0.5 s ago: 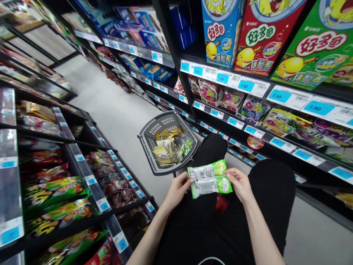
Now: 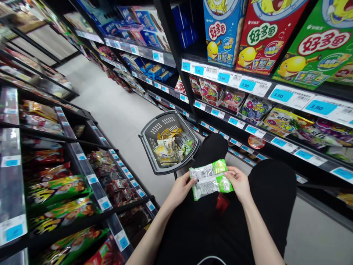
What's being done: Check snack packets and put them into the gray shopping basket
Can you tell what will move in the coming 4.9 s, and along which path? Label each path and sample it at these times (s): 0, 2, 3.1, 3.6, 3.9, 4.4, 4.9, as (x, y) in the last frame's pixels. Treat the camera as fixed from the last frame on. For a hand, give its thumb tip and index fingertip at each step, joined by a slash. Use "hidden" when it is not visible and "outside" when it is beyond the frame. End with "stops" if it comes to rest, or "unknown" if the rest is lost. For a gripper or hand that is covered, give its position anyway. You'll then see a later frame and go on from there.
green QQ gummy candy packet: (211, 180) (184, 145) (188, 147) stops
green QQ gummy candy packet: hidden hidden hidden hidden hidden outside (266, 204)
left hand: (197, 178)/(198, 179) (181, 139)/(180, 138) (191, 153)/(191, 158) stops

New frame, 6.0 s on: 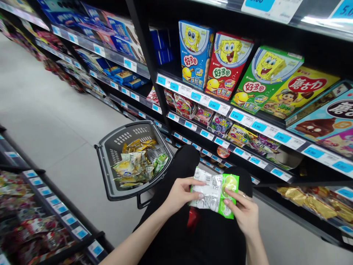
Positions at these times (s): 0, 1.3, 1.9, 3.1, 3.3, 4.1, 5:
green QQ gummy candy packet: (214, 192) (211, 202) (215, 199) (207, 191) (207, 190) (206, 188) (210, 192)
left hand: (205, 198)/(206, 185) (196, 193)/(192, 196) (199, 191)/(185, 200) (193, 179)/(190, 180) (192, 178)/(190, 179) (192, 177)/(189, 179) (196, 179)/(193, 181)
right hand: (225, 199)/(224, 191) (227, 198)/(228, 203) (230, 197)/(236, 175) (226, 195)/(230, 175) (228, 197)/(231, 176) (226, 199)/(228, 182) (229, 199)/(231, 194)

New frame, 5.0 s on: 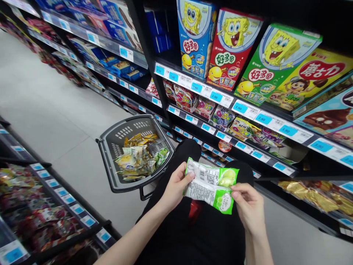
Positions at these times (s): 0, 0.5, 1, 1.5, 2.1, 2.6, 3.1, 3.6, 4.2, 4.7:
green QQ gummy candy packet: (211, 185) (213, 186) (223, 192) (216, 188) (219, 179) (219, 201) (215, 196) (181, 168) (158, 160) (161, 159)
left hand: (196, 173)/(193, 174) (196, 175)/(188, 183) (192, 188)/(197, 189) (197, 185)/(194, 180) (196, 178)/(191, 184) (184, 178)/(189, 180) (187, 191)/(190, 183) (150, 173)/(150, 173) (152, 154)/(152, 151) (167, 158)/(165, 162)
right hand: (231, 193)/(232, 187) (234, 185)/(237, 193) (246, 198)/(243, 195) (235, 192)/(242, 176) (237, 188)/(235, 185) (244, 206)/(238, 199) (225, 194)/(233, 181) (184, 165)/(185, 158) (219, 169)/(220, 166) (298, 170)/(295, 169)

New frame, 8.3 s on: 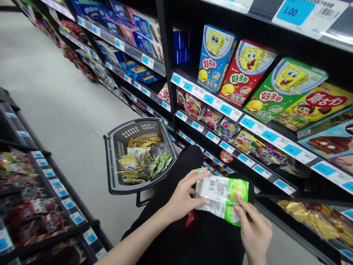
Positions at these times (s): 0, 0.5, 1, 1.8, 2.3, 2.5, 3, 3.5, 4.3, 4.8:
green QQ gummy candy packet: (222, 196) (222, 201) (220, 205) (222, 207) (220, 207) (218, 208) (225, 225) (221, 221) (217, 205) (216, 200)
left hand: (211, 203)/(211, 178) (209, 200)/(212, 199) (210, 206)/(210, 196) (203, 196)/(204, 203) (199, 190)/(199, 199) (201, 188)/(196, 198) (210, 206)/(211, 217) (209, 221)/(208, 222) (206, 194)/(207, 188) (204, 192)/(205, 184)
right hand: (236, 206)/(235, 196) (238, 204)/(235, 207) (228, 205)/(229, 204) (234, 206)/(234, 213) (240, 204)/(238, 214) (235, 206)/(238, 213) (242, 218)/(255, 213) (239, 211)/(250, 201) (242, 225)/(243, 198) (240, 213)/(242, 196)

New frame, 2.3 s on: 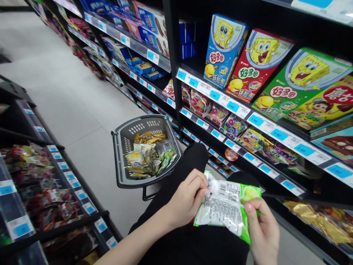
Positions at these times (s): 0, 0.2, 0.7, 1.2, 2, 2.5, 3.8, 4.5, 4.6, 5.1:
green QQ gummy candy packet: (226, 206) (224, 207) (231, 225) (226, 220) (223, 203) (222, 199) (223, 199) (225, 199) (226, 202) (232, 205)
left hand: (205, 188)/(205, 197) (207, 186)/(201, 196) (216, 205)/(217, 216) (215, 220)/(214, 220) (211, 193)/(212, 186) (209, 190)/(211, 182) (210, 190)/(210, 182) (209, 188)/(213, 180) (210, 189)/(215, 186) (209, 196)/(212, 205)
right hand: (247, 204)/(244, 214) (242, 206)/(244, 212) (249, 218)/(262, 214) (246, 211)/(257, 201) (248, 225)/(249, 198) (247, 213)/(249, 196) (248, 213)/(251, 207) (243, 207)/(244, 200) (244, 206)/(244, 207) (249, 209)/(250, 213)

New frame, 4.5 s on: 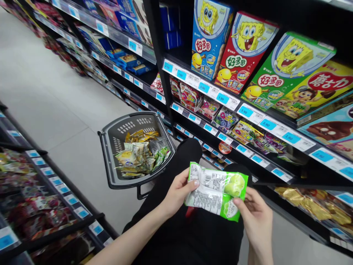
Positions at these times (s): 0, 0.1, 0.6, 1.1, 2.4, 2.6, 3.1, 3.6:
green QQ gummy candy packet: (216, 191) (217, 194) (223, 196) (229, 203) (223, 184) (223, 189) (226, 187) (228, 218)
left hand: (200, 181)/(204, 174) (200, 182)/(206, 179) (201, 190)/(204, 198) (191, 182)/(205, 187) (201, 187)/(195, 193) (206, 208)/(210, 203) (213, 206)/(210, 216) (207, 217)/(221, 219)
right hand: (234, 197)/(235, 190) (235, 196)/(236, 197) (240, 198)/(241, 202) (259, 216)/(252, 212) (244, 185)/(247, 183) (243, 177)/(244, 175) (241, 163)/(241, 163) (254, 233)/(247, 247)

